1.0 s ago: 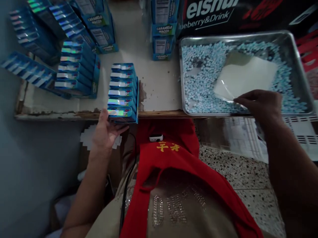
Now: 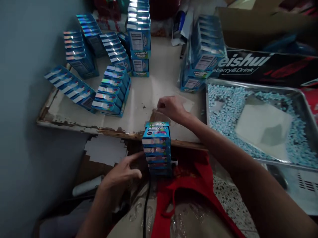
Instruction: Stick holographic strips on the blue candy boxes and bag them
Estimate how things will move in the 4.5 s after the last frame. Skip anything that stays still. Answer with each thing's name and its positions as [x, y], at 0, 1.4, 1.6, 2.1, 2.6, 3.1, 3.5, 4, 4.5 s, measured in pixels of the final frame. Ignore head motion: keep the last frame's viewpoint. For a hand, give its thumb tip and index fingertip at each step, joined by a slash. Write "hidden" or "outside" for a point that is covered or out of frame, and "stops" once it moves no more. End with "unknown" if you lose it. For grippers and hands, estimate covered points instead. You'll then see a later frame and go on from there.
tray of blue candy boxes: [158, 148] [162, 148] [171, 146] [166, 149] [167, 145] [168, 147] [161, 148] stops
clear plastic bag: [176, 108] [154, 105] [169, 104] [164, 99] [167, 96] [169, 92] [154, 90] [153, 97] [152, 104]
left hand: [146, 177]/[152, 155] [146, 129]/[145, 137] [157, 125]/[155, 131] [150, 134]/[152, 136] [149, 141]/[151, 139] [152, 135]/[153, 134] [147, 144]/[148, 144] [146, 122]/[146, 121] [148, 123]/[136, 117]
right hand: [159, 109]/[158, 110] [173, 122]/[172, 127] [187, 128]/[183, 130] [186, 137]/[182, 143] [182, 145]/[180, 145] [187, 143]/[184, 145] [181, 143]/[176, 144] [179, 123]/[176, 121] [171, 125]/[168, 123]

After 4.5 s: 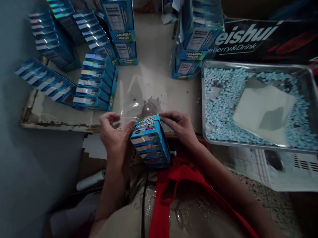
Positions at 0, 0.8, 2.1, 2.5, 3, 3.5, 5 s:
tray of blue candy boxes: [151, 141] [151, 141] [152, 141] [163, 139] [167, 141] [163, 141] [164, 115]
clear plastic bag: [139, 96] [153, 100] [143, 105] [161, 86] [166, 83] [162, 83] [164, 110]
left hand: [135, 118]/[122, 112] [141, 107]/[141, 109] [132, 146]/[132, 146] [148, 106]/[149, 110] [150, 113]/[152, 118] unknown
right hand: [161, 118]/[159, 116] [162, 111]/[163, 115] [169, 144]/[163, 144] [180, 113]/[176, 118] [185, 118]/[180, 121] [179, 118]/[178, 119] [173, 144]/[178, 124]

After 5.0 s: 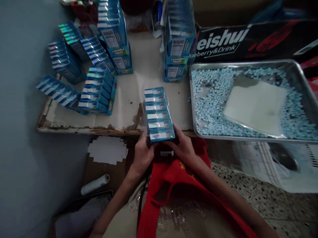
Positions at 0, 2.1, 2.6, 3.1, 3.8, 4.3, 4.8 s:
tray of blue candy boxes: [158, 115] outside stops
tray of blue candy boxes: [112, 28] [112, 28] hidden hidden [143, 108] [152, 117] [150, 138]
clear plastic bag: [158, 110] outside stops
clear plastic bag: hidden hidden hidden hidden [261, 100] [274, 103] [292, 69]
left hand: [156, 141]/[150, 126] [148, 31]/[119, 2] unknown

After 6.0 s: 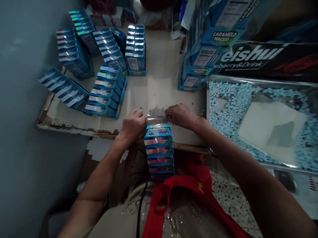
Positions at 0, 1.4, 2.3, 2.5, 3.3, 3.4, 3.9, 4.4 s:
tray of blue candy boxes: [160, 151] [165, 152] [163, 150] [164, 150] [165, 153] [168, 154] [165, 134] [167, 125]
clear plastic bag: [158, 109] [170, 102] [152, 96] [160, 101] [165, 142] [171, 144] [165, 131] [164, 121]
left hand: [144, 119]/[144, 123] [148, 143]/[150, 143] [149, 142]/[148, 144] [151, 143]/[152, 142] [164, 178]/[164, 178] [164, 178]/[167, 177] [163, 160]/[162, 160] [169, 156]/[157, 137]
right hand: [168, 117]/[167, 119] [183, 149]/[180, 148] [182, 139]/[180, 142] [186, 147]/[184, 150] [196, 176]/[201, 184] [195, 181]/[201, 188] [186, 150]/[179, 137] [177, 154]/[175, 139]

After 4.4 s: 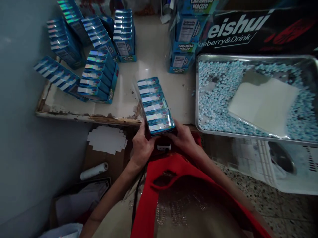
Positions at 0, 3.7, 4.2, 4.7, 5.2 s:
tray of blue candy boxes: [156, 106] outside stops
tray of blue candy boxes: [125, 36] [152, 119] [153, 133] stops
clear plastic bag: [154, 103] outside stops
clear plastic bag: hidden hidden hidden [150, 76] [140, 102]
left hand: [158, 135]/[145, 116] [144, 137]/[143, 129] [148, 158]/[146, 134] unknown

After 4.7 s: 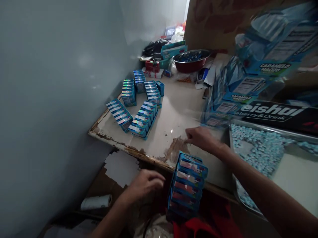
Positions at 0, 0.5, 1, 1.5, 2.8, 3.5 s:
tray of blue candy boxes: [187, 186] [187, 186] [187, 186] [187, 186] [186, 181] [185, 180]
clear plastic bag: [191, 126] [175, 143] [185, 142] [193, 141] [191, 127] [193, 150]
right hand: [188, 140]/[191, 140] [179, 145]/[181, 144] [199, 146]/[198, 148] [207, 154]/[208, 159] [205, 175]/[202, 175] [213, 203]/[216, 213]

